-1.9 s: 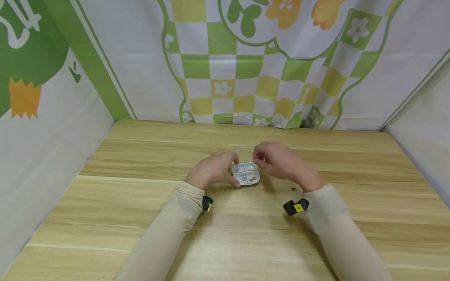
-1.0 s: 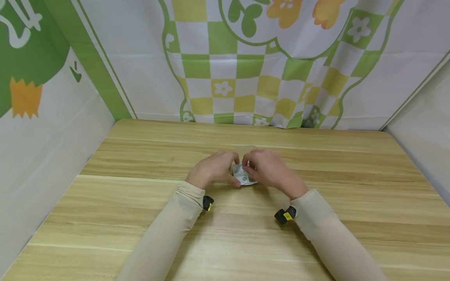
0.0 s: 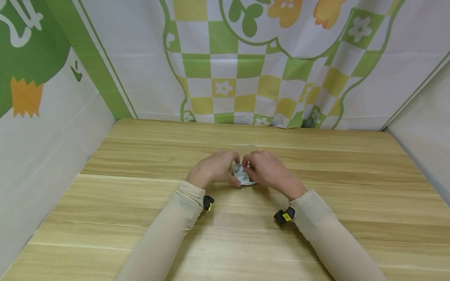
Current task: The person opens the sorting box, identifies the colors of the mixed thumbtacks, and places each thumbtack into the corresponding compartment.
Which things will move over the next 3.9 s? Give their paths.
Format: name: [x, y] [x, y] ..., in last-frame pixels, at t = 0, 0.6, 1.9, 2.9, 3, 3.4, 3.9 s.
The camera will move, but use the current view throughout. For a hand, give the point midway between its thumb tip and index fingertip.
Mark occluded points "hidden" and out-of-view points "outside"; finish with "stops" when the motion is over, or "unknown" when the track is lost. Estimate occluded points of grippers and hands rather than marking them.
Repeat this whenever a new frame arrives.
right hand: [238, 168] [240, 166] [274, 173] [290, 188] [290, 188] [288, 187] [285, 181]

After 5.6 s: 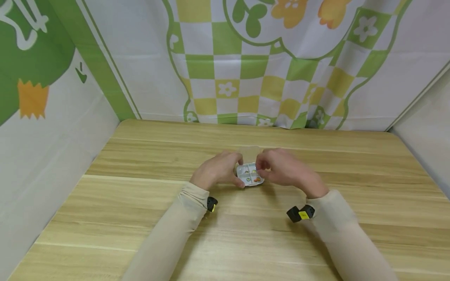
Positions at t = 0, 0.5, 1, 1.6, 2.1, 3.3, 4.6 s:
small green thumbtack: [257, 172] [253, 176] [251, 177] [250, 178] [249, 179] [248, 180] hidden
right hand: [253, 172] [248, 175] [247, 176] [245, 178] [245, 178] [255, 155] [249, 169]

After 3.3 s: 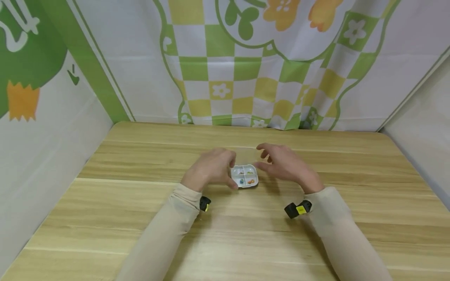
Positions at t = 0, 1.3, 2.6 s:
left hand: [228, 179] [235, 172] unknown
right hand: [249, 156] [244, 170] unknown

